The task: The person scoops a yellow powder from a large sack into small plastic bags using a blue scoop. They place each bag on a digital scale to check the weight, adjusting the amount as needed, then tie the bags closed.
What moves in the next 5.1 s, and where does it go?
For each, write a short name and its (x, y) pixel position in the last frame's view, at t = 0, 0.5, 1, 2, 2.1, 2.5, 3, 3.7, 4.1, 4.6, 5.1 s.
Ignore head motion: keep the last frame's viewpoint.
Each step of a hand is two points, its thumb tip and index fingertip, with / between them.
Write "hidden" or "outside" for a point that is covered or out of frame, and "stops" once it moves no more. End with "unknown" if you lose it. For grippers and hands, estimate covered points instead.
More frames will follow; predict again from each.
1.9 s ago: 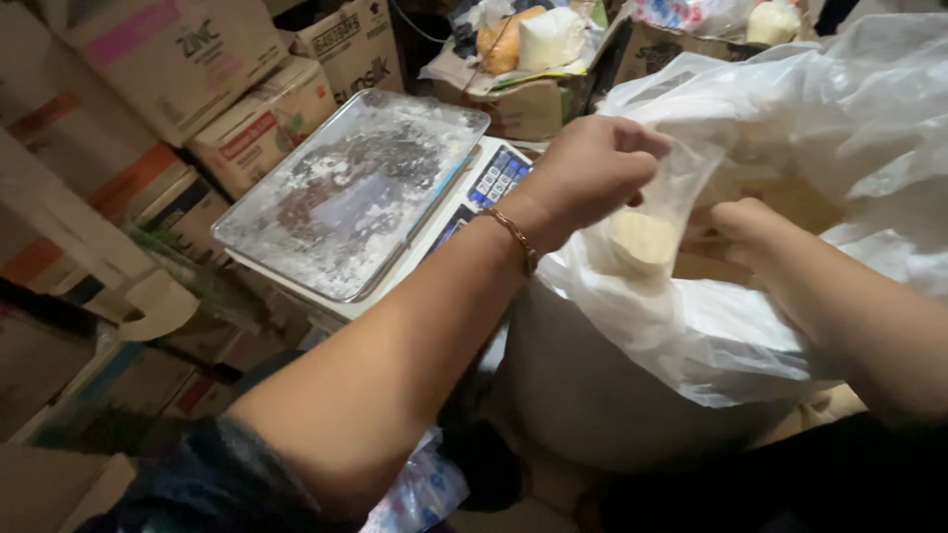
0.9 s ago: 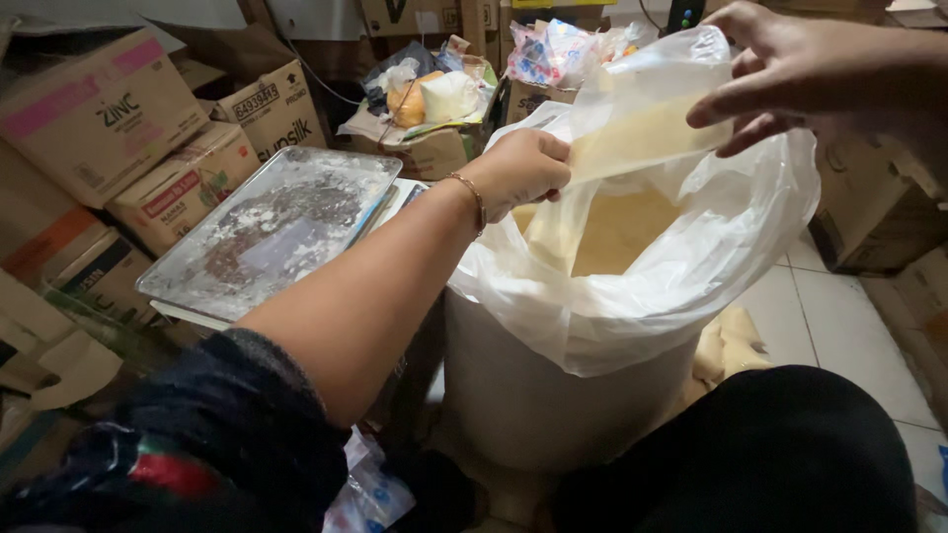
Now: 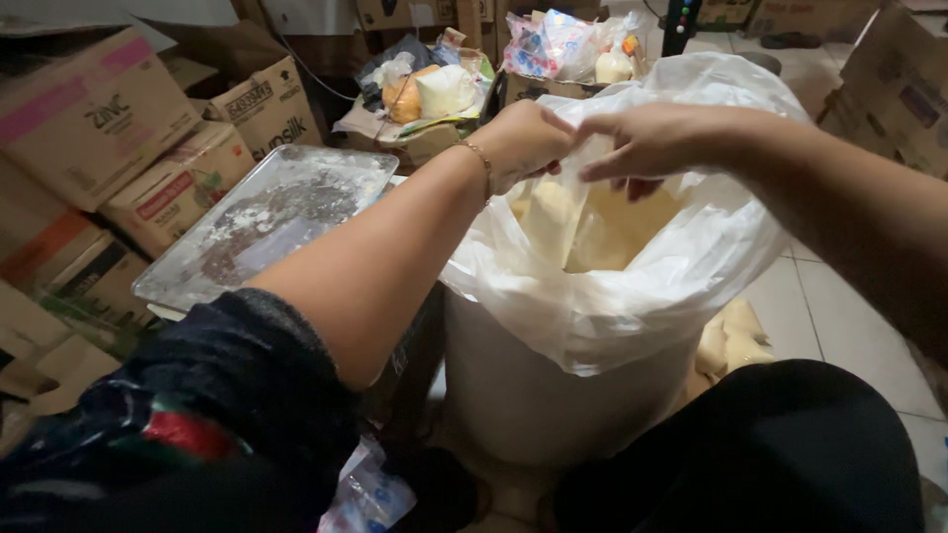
clear bag of yellow powder: (554, 210) (611, 128) (618, 133) (431, 174) (361, 159) (287, 186) (235, 211) (264, 239) stops
empty clear plastic bag: (274, 249) (274, 249) (274, 249) (274, 249) (274, 249) (264, 253) (182, 257) (394, 291) (516, 354) (530, 382) (514, 389)
left hand: (565, 147)/(577, 144) (532, 155)/(557, 179) (555, 171)/(567, 201) (402, 162)/(453, 159) (339, 184)/(376, 170) (251, 247)/(212, 238) (144, 258)/(118, 249) (337, 320)/(344, 297) (464, 347)/(480, 348) (475, 366)/(491, 378) (462, 365)/(478, 384)
right hand: (587, 176)/(589, 149) (618, 31)/(642, 59) (633, 28)/(648, 63) (420, 66)/(457, 96) (360, 66)/(391, 100) (252, 73)/(277, 112) (259, 132)/(255, 141) (383, 199)/(378, 213) (565, 223)/(566, 225) (565, 264)/(595, 266) (551, 265)/(572, 261)

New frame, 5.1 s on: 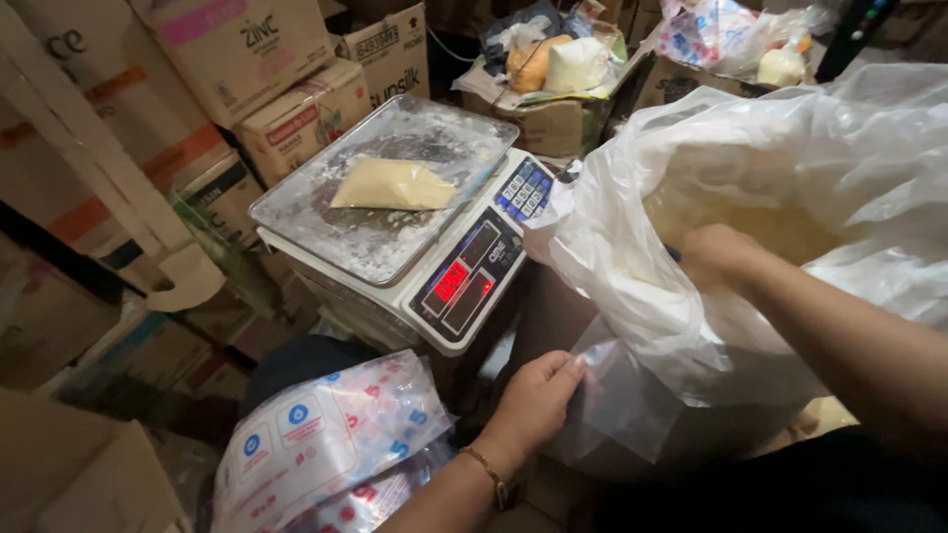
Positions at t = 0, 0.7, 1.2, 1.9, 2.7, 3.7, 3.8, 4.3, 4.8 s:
empty clear plastic bag: (622, 397) (602, 394) (584, 394) (572, 379) (577, 351) (590, 364) (583, 362) (561, 351) (556, 345)
blue plastic scoop: (673, 253) (675, 93) (503, 181) (467, 185) (666, 141) (586, 166) (545, 171) (474, 183) (484, 173)
left hand: (579, 360)/(590, 383) (564, 365)/(573, 388) (545, 366)/(556, 388) (536, 360)/(550, 365) (562, 330)/(577, 347) (572, 345)/(589, 359) (566, 342)/(584, 354) (542, 335)/(558, 354) (541, 332)/(557, 343)
right hand: (670, 274)/(694, 275) (745, 120)/(746, 122) (558, 161)/(561, 172) (518, 190)/(519, 205) (750, 179)/(731, 193) (665, 167)/(657, 180) (618, 165)/(615, 180) (518, 162)/(520, 168) (550, 178)/(543, 190)

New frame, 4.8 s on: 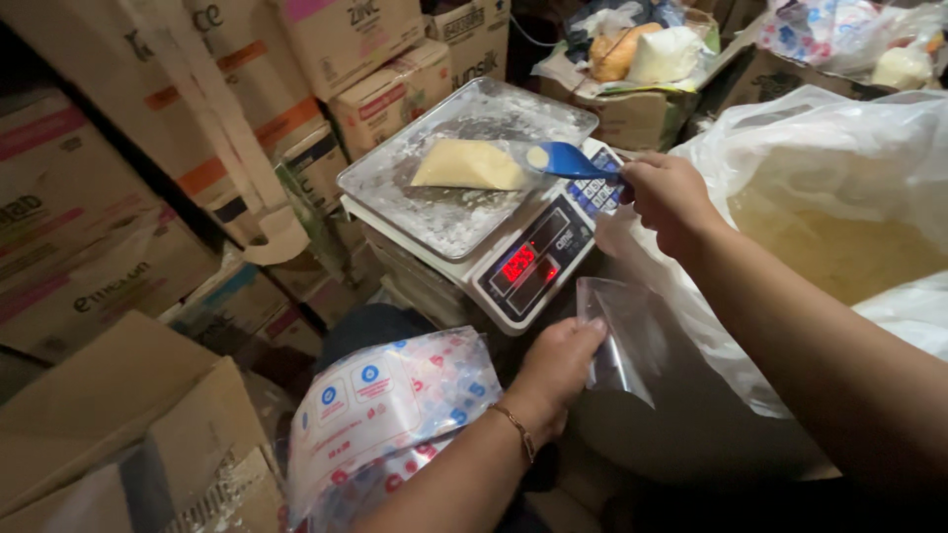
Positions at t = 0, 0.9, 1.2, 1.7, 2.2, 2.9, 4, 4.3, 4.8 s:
clear bag of yellow powder: (470, 166) (470, 166) (470, 166) (470, 166) (470, 166) (471, 162) (499, 122) (522, 123) (676, 196)
empty clear plastic bag: (616, 338) (671, 358) (664, 356) (672, 302) (627, 272) (372, 171) (430, 179) stops
blue plastic scoop: (560, 160) (854, 210) (749, 153) (797, 260) hidden hidden (821, 302) stops
left hand: (599, 323)/(615, 337) (658, 336)/(667, 357) (652, 334)/(663, 355) (647, 265)/(670, 271) (580, 244)/(597, 245) (345, 179)/(356, 186) (495, 41)/(486, 42) (575, 2)/(551, 6) (753, 99)/(717, 47)
right hand: (628, 170)/(619, 182) (893, 256)/(902, 248) (839, 179)/(823, 191) (843, 269)/(849, 262) (673, 229)/(663, 236) (538, 165)/(544, 180) (526, 37)/(538, 39) (593, 58)/(600, 28) (696, 121)/(688, 118)

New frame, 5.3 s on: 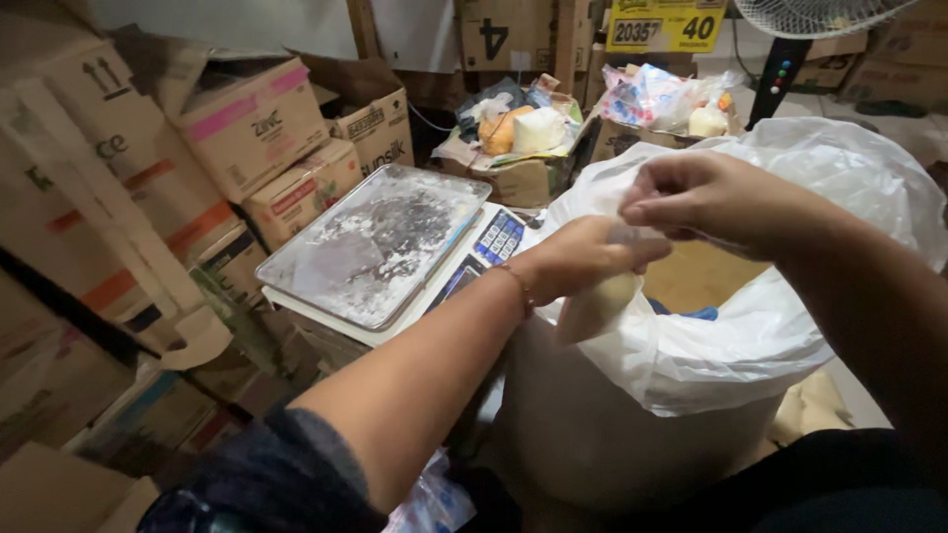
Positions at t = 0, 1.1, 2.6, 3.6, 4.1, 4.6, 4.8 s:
clear bag of yellow powder: (598, 299) (611, 275) (628, 310) (633, 315) (926, 127) (664, 274) (655, 296)
left hand: (651, 248)/(647, 262) (664, 172)/(661, 197) (669, 268)/(668, 238) (646, 281)/(631, 282) (726, 133)/(723, 153) (657, 209)/(655, 215) (641, 229)/(647, 243)
right hand: (628, 218)/(633, 220) (599, 239)/(593, 216) (638, 223)/(629, 247) (686, 269)/(685, 298) (725, 182)/(709, 205) (681, 216)/(675, 210) (679, 234)/(674, 231)

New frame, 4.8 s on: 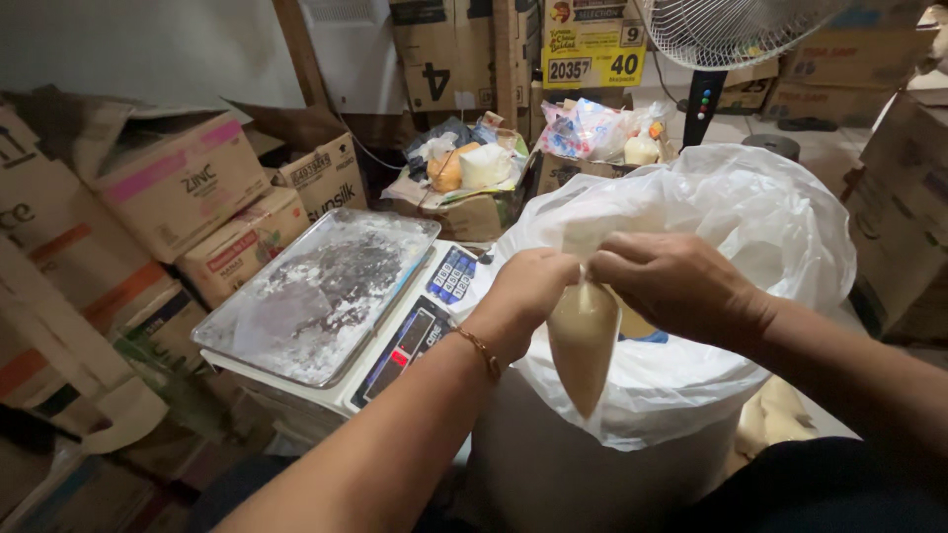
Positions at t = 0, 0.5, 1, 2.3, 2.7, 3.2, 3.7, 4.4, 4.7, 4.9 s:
clear bag of yellow powder: (584, 341) (583, 363) (604, 378) (596, 381) (585, 379) (579, 381) (587, 347) (586, 373) (590, 370) (596, 376)
left hand: (576, 266)/(583, 279) (573, 302)/(571, 302) (600, 305)/(598, 305) (601, 319)/(583, 304) (587, 315)/(575, 309) (569, 309)/(555, 302) (588, 300)/(572, 284) (586, 319)/(602, 334) (590, 327)/(604, 327) (597, 328)/(605, 329)
right hand: (608, 271)/(603, 268) (587, 297)/(592, 300) (607, 311)/(609, 301) (603, 323)/(598, 326) (591, 322)/(588, 327) (575, 315)/(579, 311) (594, 305)/(604, 311) (598, 305)/(614, 308) (599, 308)/(602, 330) (608, 306)/(607, 330)

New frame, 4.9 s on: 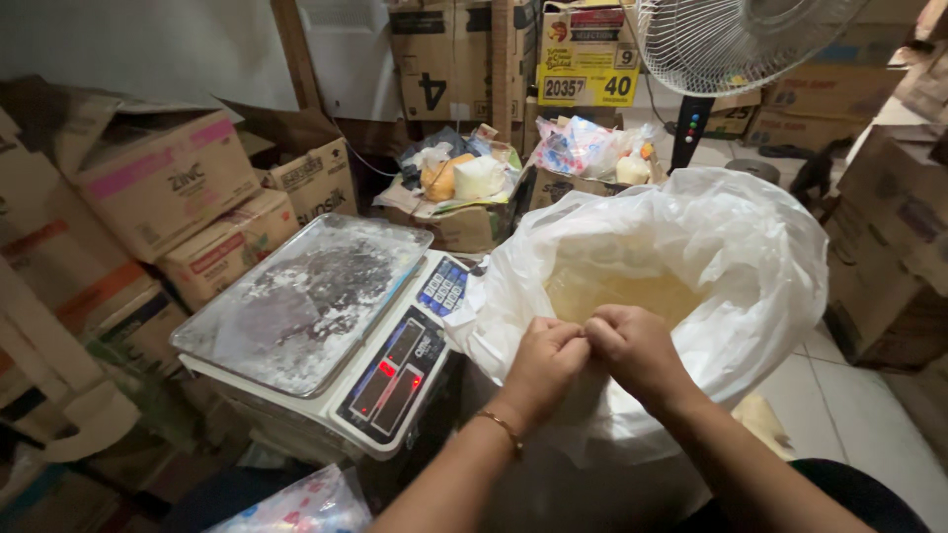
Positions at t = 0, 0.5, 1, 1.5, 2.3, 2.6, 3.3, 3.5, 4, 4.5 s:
clear bag of yellow powder: (584, 391) (639, 368) (765, 330) (854, 392) (741, 430) stops
left hand: (585, 342)/(593, 344) (619, 300)/(638, 308) (669, 307)/(649, 286) (654, 453)/(651, 381) (645, 395)/(618, 344) (623, 386)/(595, 328) (460, 283)/(367, 230) (427, 299)/(331, 256) (493, 311)/(414, 275) (563, 230)/(505, 201)
right hand: (596, 322)/(595, 345) (634, 275)/(632, 295) (789, 323)/(741, 299) (850, 384)/(844, 403) (774, 413)/(780, 419) (790, 384)/(808, 387) (693, 215)/(736, 152) (627, 264)/(653, 209) (657, 277)/(626, 285) (722, 187)/(662, 228)

